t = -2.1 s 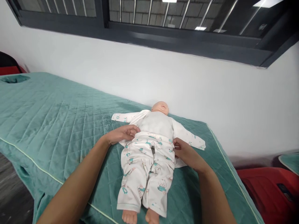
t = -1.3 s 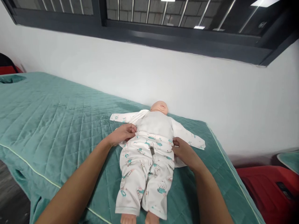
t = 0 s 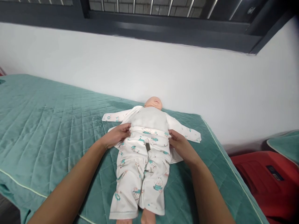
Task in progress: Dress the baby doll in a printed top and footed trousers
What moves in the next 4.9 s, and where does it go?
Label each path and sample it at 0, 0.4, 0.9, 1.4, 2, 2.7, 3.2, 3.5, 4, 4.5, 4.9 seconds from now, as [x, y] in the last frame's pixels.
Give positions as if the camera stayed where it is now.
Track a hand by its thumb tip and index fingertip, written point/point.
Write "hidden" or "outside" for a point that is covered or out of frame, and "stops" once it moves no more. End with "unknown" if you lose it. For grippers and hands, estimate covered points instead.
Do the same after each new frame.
white printed baby trousers: [143, 166] [142, 166] [142, 166] [142, 167] [142, 168] [141, 166] [142, 165] [142, 164] [141, 165] [143, 159] [144, 158]
left hand: [134, 136]/[138, 129] [137, 137]/[138, 134] [133, 133]/[132, 133] [131, 130]/[130, 126] [136, 132]/[136, 130] [138, 119]/[136, 121] [140, 121]/[138, 122] [141, 122]/[139, 123] [142, 124]/[140, 123] [145, 112]/[141, 117] [140, 118]/[139, 119]
right hand: [166, 139]/[164, 137] [164, 141]/[162, 137] [168, 139]/[165, 139] [170, 138]/[165, 137] [170, 140]/[167, 135] [170, 137]/[168, 134] [168, 137]/[167, 134] [169, 129]/[169, 130] [162, 137]/[167, 138] [162, 121]/[166, 127] [166, 124]/[167, 126]

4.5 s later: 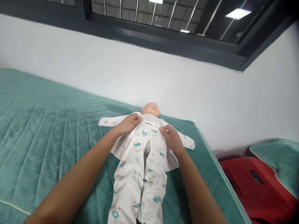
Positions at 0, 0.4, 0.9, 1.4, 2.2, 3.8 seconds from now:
left hand: [144, 118]/[140, 123] [139, 124]/[137, 126] [133, 130]/[133, 132] [137, 122]/[132, 125] [136, 130]/[131, 133] [131, 137]/[134, 134]
right hand: [160, 128]/[164, 134] [163, 132]/[164, 133] [164, 136]/[165, 138] [164, 141]/[165, 141] [165, 142]/[165, 144] [164, 144]/[163, 144]

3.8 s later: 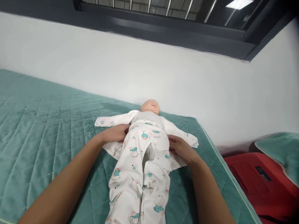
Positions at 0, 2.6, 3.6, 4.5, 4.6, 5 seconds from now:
left hand: [129, 137]/[132, 134] [136, 137]/[140, 129] [137, 134]/[140, 130] [140, 130]/[140, 126] stops
right hand: [165, 144]/[164, 144] [160, 140]/[158, 133] [161, 140]/[158, 135] [166, 137]/[159, 132] [166, 137]/[159, 132] [169, 136]/[165, 130]

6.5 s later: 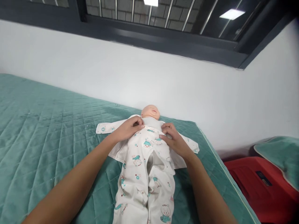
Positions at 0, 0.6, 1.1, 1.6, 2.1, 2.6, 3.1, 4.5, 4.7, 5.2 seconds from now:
white printed baby trousers: [144, 174] [145, 167] [146, 166] [144, 170] [143, 174] [143, 180] [144, 180] [149, 187] [149, 187] [147, 196]
left hand: [144, 124]/[140, 126] [144, 120]/[140, 122] [139, 117]/[138, 118] [131, 129]/[137, 122] outside outside outside outside outside outside
right hand: [160, 134]/[164, 136] [161, 125]/[162, 129] [161, 122]/[163, 126] [165, 131]/[162, 126] [147, 138]/[149, 142] [149, 210]/[144, 203] outside outside outside outside

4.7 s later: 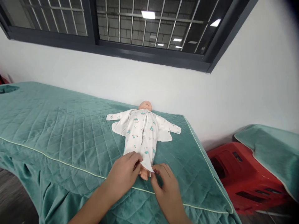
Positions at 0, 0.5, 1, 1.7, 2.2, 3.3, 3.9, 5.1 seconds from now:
left hand: [139, 163]/[142, 165] [125, 175]/[132, 170] [125, 170]/[130, 167] [117, 175]/[120, 173] [121, 142]/[126, 137] [137, 135]/[139, 129] [136, 131]/[137, 125] [127, 139]/[132, 140]
right hand: [155, 173]/[150, 173] [152, 181]/[150, 175] [140, 174]/[134, 165] [139, 174]/[132, 172] [157, 148]/[153, 141] [160, 143]/[153, 139] [156, 140]/[154, 145] [154, 141]/[155, 148]

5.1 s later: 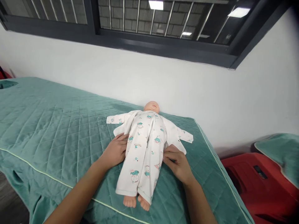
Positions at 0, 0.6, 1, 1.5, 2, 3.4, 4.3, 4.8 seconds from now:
white printed baby top: [170, 131] [171, 131] [171, 131] [171, 134] [163, 126] [148, 132] [150, 139] [149, 139]
left hand: [128, 149]/[134, 150] [130, 152]/[133, 156] [128, 139]/[130, 143] [119, 134]/[115, 129] [116, 129]/[116, 131] [140, 117]/[142, 118] [153, 109]/[155, 111] [154, 112]/[154, 113]
right hand: [162, 155]/[162, 163] [161, 157]/[163, 167] [167, 149]/[168, 157] [180, 148]/[185, 151] [164, 143]/[166, 144] [155, 112]/[158, 117] [157, 113]/[156, 114] [155, 112]/[154, 112]

